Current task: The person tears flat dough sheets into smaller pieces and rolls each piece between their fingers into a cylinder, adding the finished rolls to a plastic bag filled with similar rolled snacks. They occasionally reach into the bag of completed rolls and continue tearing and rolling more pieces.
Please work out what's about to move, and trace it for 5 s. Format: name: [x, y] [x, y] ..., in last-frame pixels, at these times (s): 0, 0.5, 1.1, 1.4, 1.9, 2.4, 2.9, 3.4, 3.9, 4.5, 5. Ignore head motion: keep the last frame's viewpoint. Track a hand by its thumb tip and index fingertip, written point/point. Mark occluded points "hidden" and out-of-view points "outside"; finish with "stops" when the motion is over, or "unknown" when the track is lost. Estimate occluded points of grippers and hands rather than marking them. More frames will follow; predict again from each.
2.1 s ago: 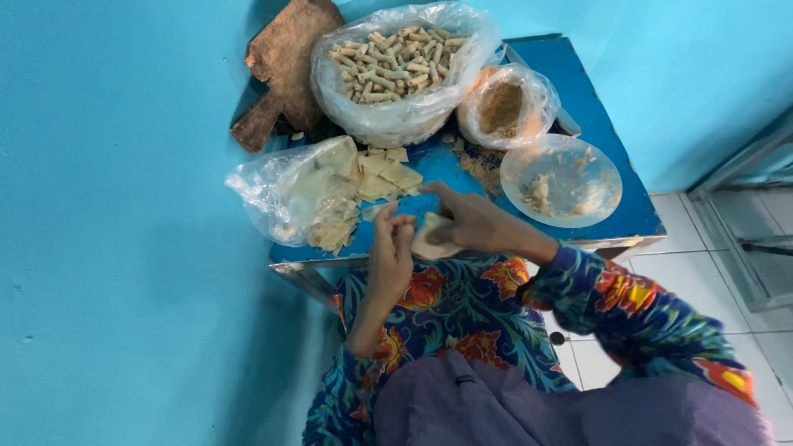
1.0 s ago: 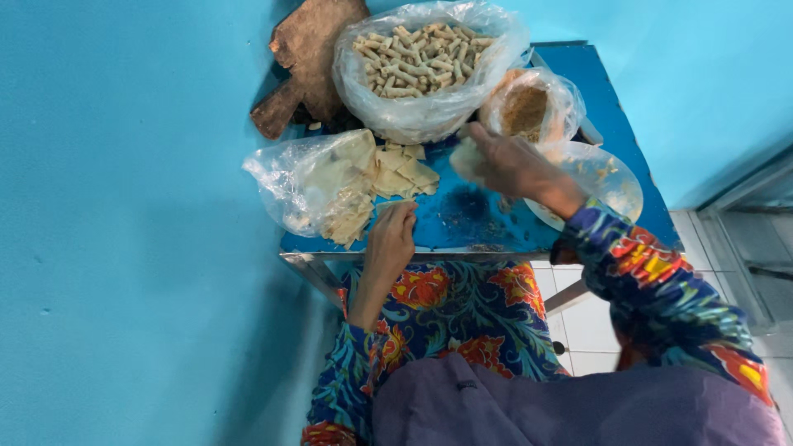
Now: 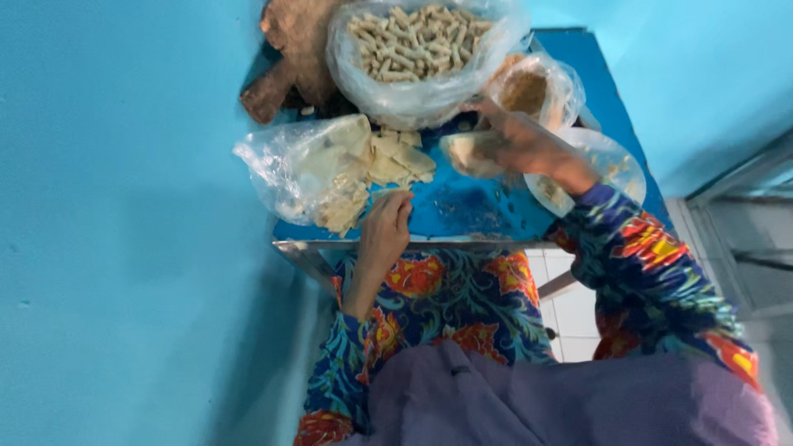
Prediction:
stack of triangular dough sheets: [468, 154] [431, 205] [383, 189] [389, 202] stops
small dough wrapper: hidden hidden hidden hidden hidden [381, 179] [450, 147] [445, 220] [451, 225] [455, 234] [457, 237]
left hand: [408, 209]/[410, 198] [388, 203]/[408, 195] [395, 202]/[396, 185] [369, 216]/[366, 198] [353, 204]/[354, 187] [369, 188]/[367, 173] [379, 199]/[369, 175] [432, 240]/[430, 231] [432, 231]/[434, 225] [438, 248]/[437, 239] [440, 258]/[439, 243]
right hand: [479, 162]/[469, 111] [438, 199]/[424, 154] [455, 187]/[459, 140] [419, 195]/[412, 155] [388, 209]/[373, 166] [394, 191]/[390, 153] [462, 158]/[473, 126] [499, 210]/[494, 188] [629, 196]/[588, 175] [605, 203]/[573, 185] [605, 189]/[582, 186]

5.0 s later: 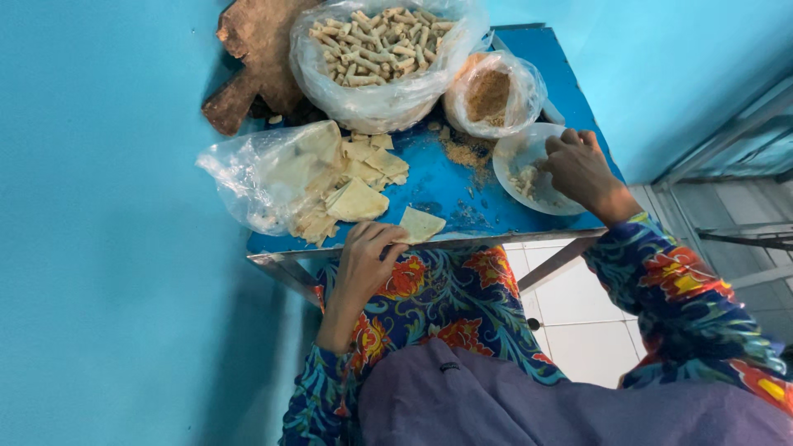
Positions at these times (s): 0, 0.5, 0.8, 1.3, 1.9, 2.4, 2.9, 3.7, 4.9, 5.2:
right hand: [556, 171]/[536, 170] [562, 134]/[531, 137] [474, 189]/[438, 182] [440, 203]/[419, 194] [435, 202]/[417, 202] [435, 220]/[405, 206] [428, 228]/[401, 211] [501, 94]/[523, 29] [496, 88]/[504, 31] [474, 94]/[475, 26]

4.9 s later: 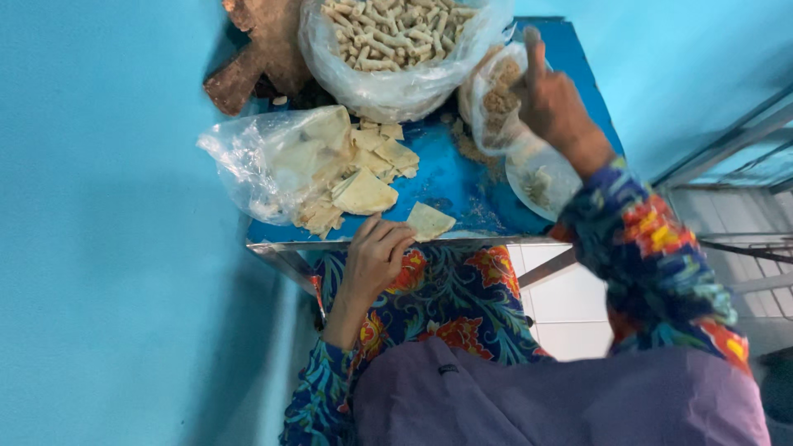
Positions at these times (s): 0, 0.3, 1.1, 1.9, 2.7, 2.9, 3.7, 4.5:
left hand: [409, 240]/[411, 234] [409, 240]/[410, 232] [409, 242]/[405, 236] [420, 246]/[415, 229] [415, 225]/[416, 226] [415, 226]/[416, 222] [418, 216]/[414, 218] [411, 226]/[414, 217]
right hand: [515, 83]/[530, 23] [491, 88]/[499, 16] [442, 236]/[413, 210] [448, 216]/[442, 177] [438, 240]/[424, 191] [427, 225]/[411, 183] [434, 231]/[421, 181] [435, 229]/[421, 189]

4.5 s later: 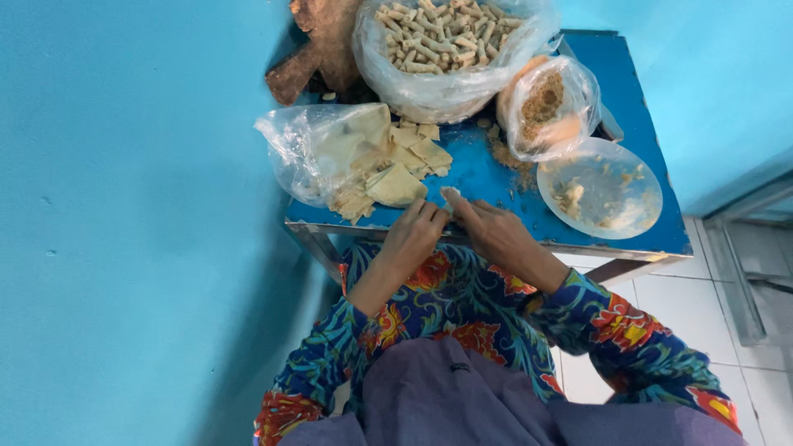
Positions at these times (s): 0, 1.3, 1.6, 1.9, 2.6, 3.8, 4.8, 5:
left hand: [436, 224]/[440, 216] [398, 203]/[389, 187] [388, 202]/[377, 187] [385, 201]/[383, 195] [384, 201]/[388, 190] [383, 199]/[383, 180] stops
right hand: [458, 228]/[448, 188] [469, 154]/[456, 112] [404, 195]/[391, 148] [404, 185]/[399, 142] [407, 184]/[403, 143] [410, 183]/[404, 145] [395, 171]/[399, 137] [390, 169]/[396, 129]

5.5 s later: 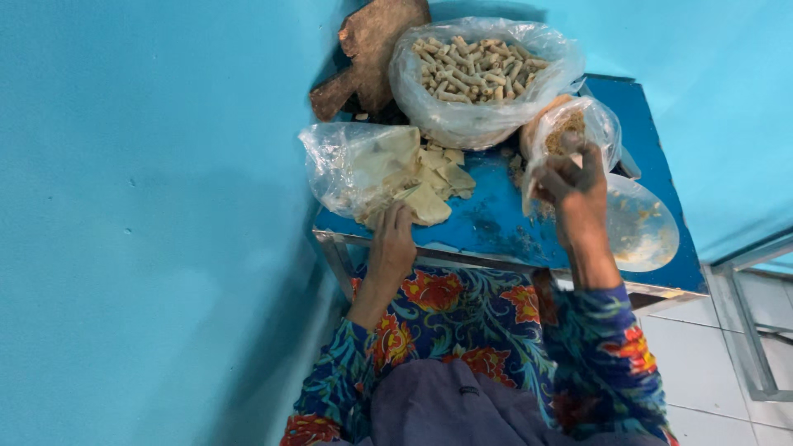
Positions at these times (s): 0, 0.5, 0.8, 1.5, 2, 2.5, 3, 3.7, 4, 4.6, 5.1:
small dough wrapper: [530, 192] [466, 238] [471, 240] [480, 248] [480, 250] [478, 239] [478, 232] [469, 233] stops
left hand: [406, 222]/[407, 203] [463, 240]/[468, 236] [457, 237]/[459, 231] [472, 261]/[467, 251] [468, 264]/[466, 252] [467, 247]/[467, 239] [452, 242]/[463, 234] [445, 244]/[446, 238] [442, 243]/[444, 240] [447, 245]/[449, 230] [455, 255]/[457, 242]
right hand: [538, 174]/[561, 143] [491, 233]/[508, 190] [490, 242]/[506, 195] [487, 251]/[463, 227] [497, 243]/[469, 225] [491, 252]/[482, 212] [547, 166]/[563, 124] [549, 132]/[564, 104] [463, 232]/[469, 210] [489, 231]/[487, 208] [485, 232]/[482, 202]

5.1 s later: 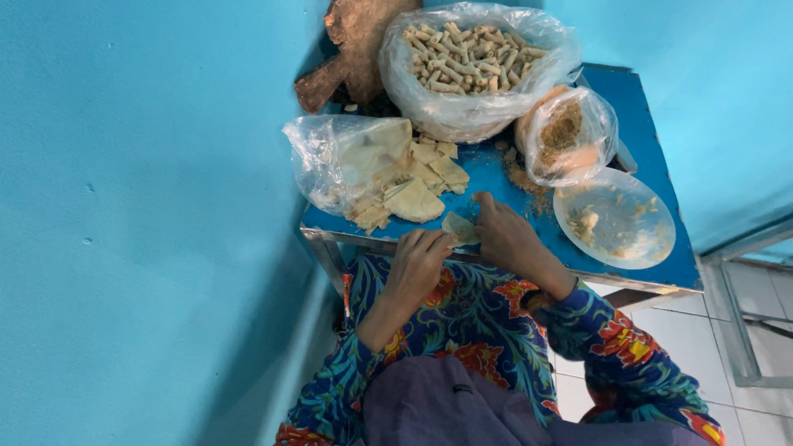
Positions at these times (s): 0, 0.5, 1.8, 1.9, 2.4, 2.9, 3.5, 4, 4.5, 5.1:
small dough wrapper: [460, 229] [458, 229] [457, 223] [458, 224] [460, 223] [457, 232] [447, 221] [476, 160] stops
left hand: [448, 252]/[449, 239] [446, 251]/[450, 241] [445, 237]/[450, 231] [447, 230]/[448, 227] [449, 227]/[446, 222] [444, 251]/[446, 235] [401, 209]/[401, 198] [397, 211]/[397, 200] [406, 203]/[392, 184] [400, 208]/[390, 186]
right hand: [478, 228]/[474, 198] [475, 234]/[471, 199] [467, 237]/[463, 199] [467, 239]/[464, 195] [465, 234]/[465, 197] [471, 247]/[461, 208] [459, 228]/[450, 191] [422, 209]/[416, 170] [417, 208]/[421, 164] [421, 200]/[420, 163]

